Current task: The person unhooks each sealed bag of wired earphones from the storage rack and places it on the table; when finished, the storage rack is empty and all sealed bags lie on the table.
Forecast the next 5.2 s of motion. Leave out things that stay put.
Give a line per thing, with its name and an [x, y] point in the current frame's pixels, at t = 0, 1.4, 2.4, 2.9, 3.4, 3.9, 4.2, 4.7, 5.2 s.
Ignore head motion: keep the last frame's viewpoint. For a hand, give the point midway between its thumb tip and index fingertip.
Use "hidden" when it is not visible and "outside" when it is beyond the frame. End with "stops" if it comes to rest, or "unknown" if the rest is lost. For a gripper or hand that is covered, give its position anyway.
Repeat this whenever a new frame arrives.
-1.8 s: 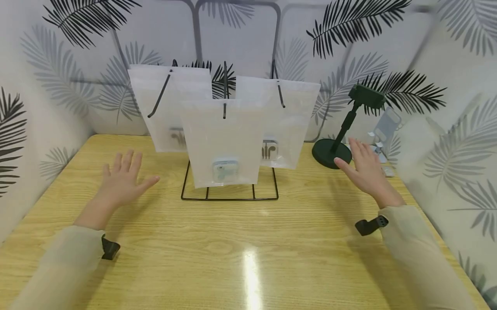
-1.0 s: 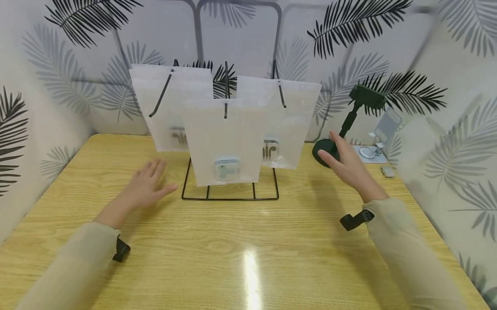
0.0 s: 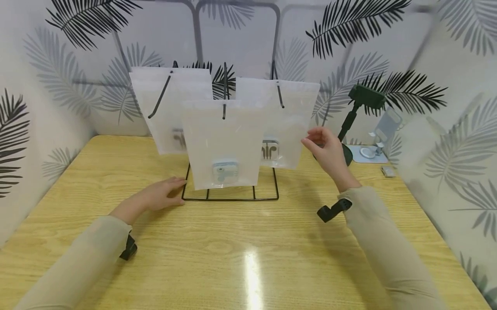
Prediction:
sealed bag of black earphones: [281, 125] [284, 128] [288, 138] [295, 147] [298, 154] [307, 165] [323, 174] [360, 189] [387, 204]
right hand: [302, 138] [303, 138] [310, 149] [317, 159] [322, 166] [337, 175] [353, 182] [385, 191] [409, 199]

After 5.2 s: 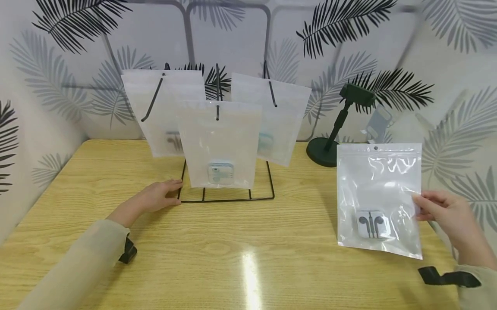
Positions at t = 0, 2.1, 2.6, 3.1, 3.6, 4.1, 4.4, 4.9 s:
sealed bag of black earphones: [379, 199] hidden [391, 220] [405, 216] stops

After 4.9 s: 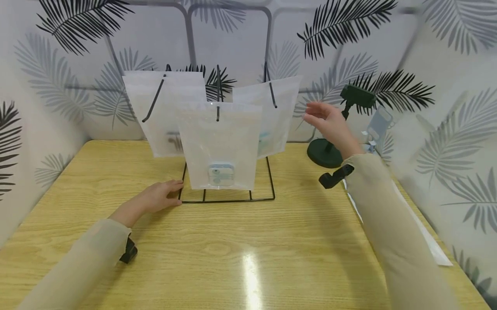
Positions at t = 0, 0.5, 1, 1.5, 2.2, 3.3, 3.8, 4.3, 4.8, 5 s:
sealed bag of green earphones: [269, 119] [269, 119] [269, 118] [269, 119] [270, 120] [278, 135] [282, 144] [287, 150] [298, 159] [305, 166]
right hand: [302, 114] [286, 114] [285, 116] [288, 123] [291, 126] [301, 141] [307, 150] [314, 156] [325, 164] [333, 171]

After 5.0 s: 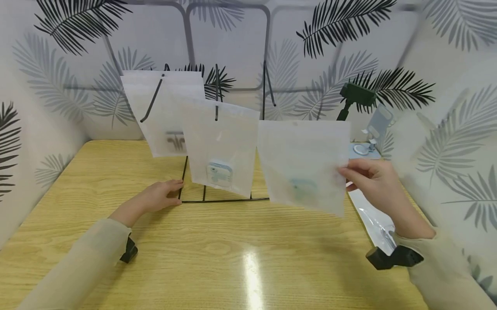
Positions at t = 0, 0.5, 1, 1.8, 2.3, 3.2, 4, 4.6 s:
sealed bag of green earphones: [304, 165] hidden hidden [322, 215] [323, 218] [325, 222] [315, 223] [315, 223]
right hand: [333, 170] [349, 184] [353, 190] [338, 194] [339, 203] [341, 206] [343, 200] [329, 172]

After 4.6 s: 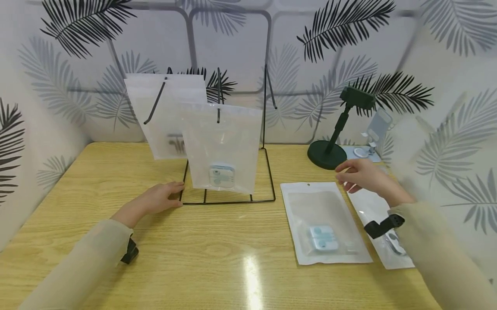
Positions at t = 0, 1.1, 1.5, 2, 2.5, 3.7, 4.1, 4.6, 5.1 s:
sealed bag of blue earphones: [221, 148] [221, 148] [220, 148] [220, 149] [222, 150] [224, 162] [224, 170] [230, 197] [247, 216]
right hand: [329, 174] [259, 155] [254, 155] [253, 151] [254, 150] [259, 158] [261, 164] [267, 187] [276, 205]

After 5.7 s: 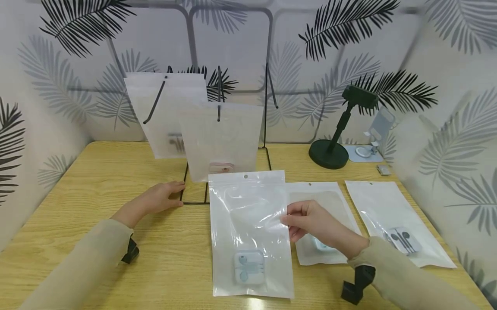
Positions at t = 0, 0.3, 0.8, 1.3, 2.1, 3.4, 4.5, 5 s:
sealed bag of blue earphones: [250, 232] [252, 247] [254, 260] [256, 261] [252, 261] stops
right hand: [279, 217] [280, 227] [282, 236] [284, 237] [281, 218] [270, 191] [271, 197] [271, 197]

